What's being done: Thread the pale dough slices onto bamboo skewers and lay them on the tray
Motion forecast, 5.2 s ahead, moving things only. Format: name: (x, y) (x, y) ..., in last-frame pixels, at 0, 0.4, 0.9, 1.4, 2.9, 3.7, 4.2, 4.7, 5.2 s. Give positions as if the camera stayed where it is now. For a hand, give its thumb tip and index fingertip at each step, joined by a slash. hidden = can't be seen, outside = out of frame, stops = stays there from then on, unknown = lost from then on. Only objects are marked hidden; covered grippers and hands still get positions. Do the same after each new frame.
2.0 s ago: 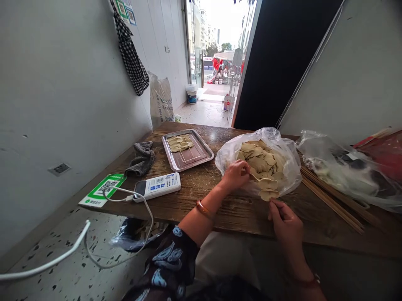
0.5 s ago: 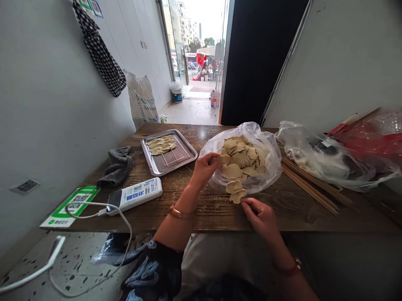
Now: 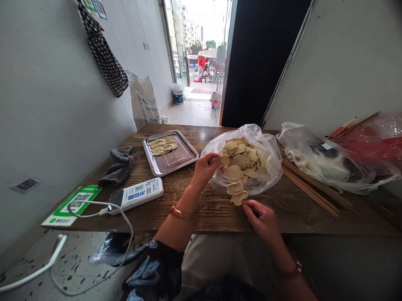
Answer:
bamboo skewer with dough slices: (237, 193) (237, 192) (238, 191) (238, 192) (243, 189) (241, 186) (242, 185) (244, 187) (255, 184)
pale dough slice: (224, 161) (226, 161) (228, 162) (227, 162) (237, 171) (237, 167) (237, 168) (242, 173) (253, 172)
left hand: (221, 162)/(221, 159) (227, 164)/(226, 163) (230, 166)/(229, 164) (226, 163)/(225, 162) (239, 174)/(237, 158) (236, 170)/(239, 165) (239, 171)/(241, 169) (245, 176)/(246, 174) (232, 163)/(233, 162)
right hand: (244, 205)/(240, 206) (244, 204)/(240, 205) (245, 203)/(240, 205) (246, 205)/(240, 204) (249, 201)/(244, 203) (247, 202)/(242, 201) (247, 199)/(242, 197) (249, 198)/(244, 198) (257, 198)/(253, 199)

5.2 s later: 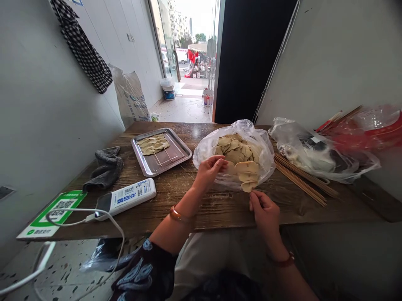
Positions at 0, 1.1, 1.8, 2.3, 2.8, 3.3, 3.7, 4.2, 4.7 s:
bamboo skewer with dough slices: (249, 180) (242, 181) (232, 188) (230, 187) (230, 186) stops
pale dough slice: (247, 168) (240, 170) (229, 178) (227, 178) (227, 176) (229, 178) stops
pale dough slice: (226, 167) (219, 159) (216, 158) (215, 157) (218, 157) (217, 159) (220, 159) stops
left hand: (226, 160)/(226, 159) (219, 159)/(214, 159) (214, 158)/(214, 155) (214, 157)/(214, 154) (218, 160)/(218, 156) (214, 157)/(213, 156) (217, 159)/(216, 158) (219, 160)/(219, 158) (220, 162)/(221, 155)
right hand: (252, 194)/(248, 195) (248, 196)/(243, 197) (241, 201)/(235, 201) stops

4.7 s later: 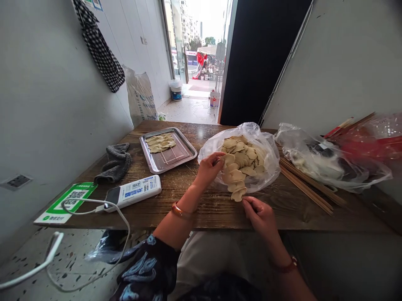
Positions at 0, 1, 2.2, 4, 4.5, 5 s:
bamboo skewer with dough slices: (237, 186) (238, 184) (238, 165) (179, 137) (172, 143) (172, 139)
pale dough slice: (228, 159) (232, 163) (236, 152) hidden hidden hidden
left hand: (224, 162)/(226, 156) (235, 166)/(239, 163) (242, 177)/(245, 173) unknown
right hand: (244, 201)/(238, 202) (244, 199)/(239, 199) (243, 188)/(238, 188) (192, 147)/(192, 150) (182, 151)/(180, 153) (196, 141)/(195, 141)

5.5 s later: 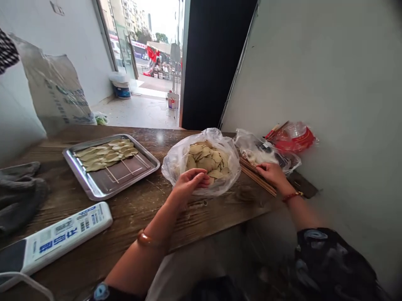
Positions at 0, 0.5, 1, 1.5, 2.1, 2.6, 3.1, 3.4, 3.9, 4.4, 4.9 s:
bamboo skewer: hidden hidden (248, 169) (245, 176) (222, 191) (222, 190) (221, 192) (221, 192) (216, 191) (208, 193) (207, 193)
left hand: (206, 174)/(207, 173) (191, 167)/(193, 166) (191, 168)/(191, 167) (195, 180)/(194, 177) (194, 181)/(196, 180) (195, 180)/(195, 175) (197, 179)/(198, 178) (194, 178)/(198, 178) (198, 174)/(196, 172) (201, 176)/(198, 174) (201, 176)/(198, 174)
right hand: (255, 167)/(254, 170) (250, 178)/(250, 180) (255, 176)/(255, 177) (251, 180)/(247, 180) (225, 194)/(223, 196) (226, 195)/(222, 196) (226, 195)/(222, 197) (226, 195)/(222, 197) (223, 199)/(218, 195) (217, 205)/(210, 199) (216, 205)/(209, 199)

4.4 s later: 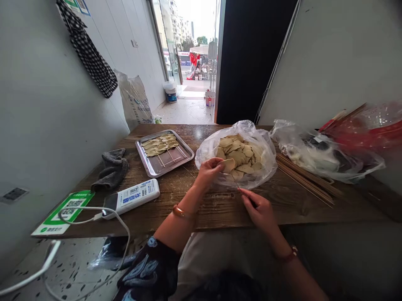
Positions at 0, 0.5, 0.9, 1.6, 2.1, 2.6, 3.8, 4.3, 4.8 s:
bamboo skewer: (234, 183) (234, 183) (235, 182) (236, 183) (235, 184) (237, 184) (240, 186) (245, 186) (246, 185)
pale dough slice: (227, 166) (228, 165) (230, 165) (230, 167) (229, 169) (231, 169) (237, 172) (245, 183) (245, 182)
left hand: (228, 165)/(225, 163) (228, 165)/(226, 163) (230, 166)/(228, 166) (228, 166)/(228, 165) (229, 166)/(228, 167) (231, 168)/(228, 167) (238, 170)/(229, 180) (242, 178)/(241, 180) (228, 172)/(225, 168)
right hand: (243, 197)/(237, 190) (243, 196)/(236, 189) (242, 195)/(236, 189) (243, 197)/(237, 190) (242, 197)/(236, 191) (243, 196)/(237, 189) (244, 195)/(239, 193) (249, 194)/(245, 191) (250, 193)/(245, 191)

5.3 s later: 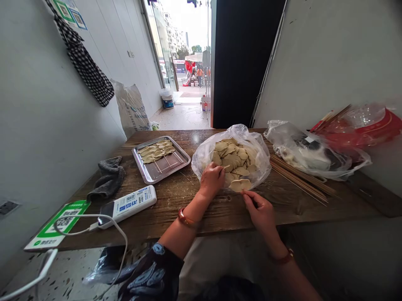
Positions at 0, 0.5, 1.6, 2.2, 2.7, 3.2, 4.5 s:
bamboo skewer: (241, 187) (233, 189) (230, 186) (229, 185) (230, 185) (232, 184) (235, 190)
pale dough slice: (240, 185) (234, 191) (232, 190) (232, 191) (232, 191) (234, 190) (232, 183)
pale dough slice: (225, 168) (216, 163) (221, 168) (220, 167) (221, 168) (223, 167) (229, 171)
left hand: (223, 171)/(224, 172) (216, 163)/(217, 165) (219, 168)/(219, 166) (217, 166)/(216, 167) (219, 167)/(217, 169) (221, 168)/(220, 169) (230, 174)/(231, 173)
right hand: (245, 196)/(241, 194) (240, 200)/(236, 198) (239, 199)/(234, 198) (239, 202)/(234, 198) (239, 201)/(235, 198) (240, 199)/(236, 197) (239, 197)/(235, 196)

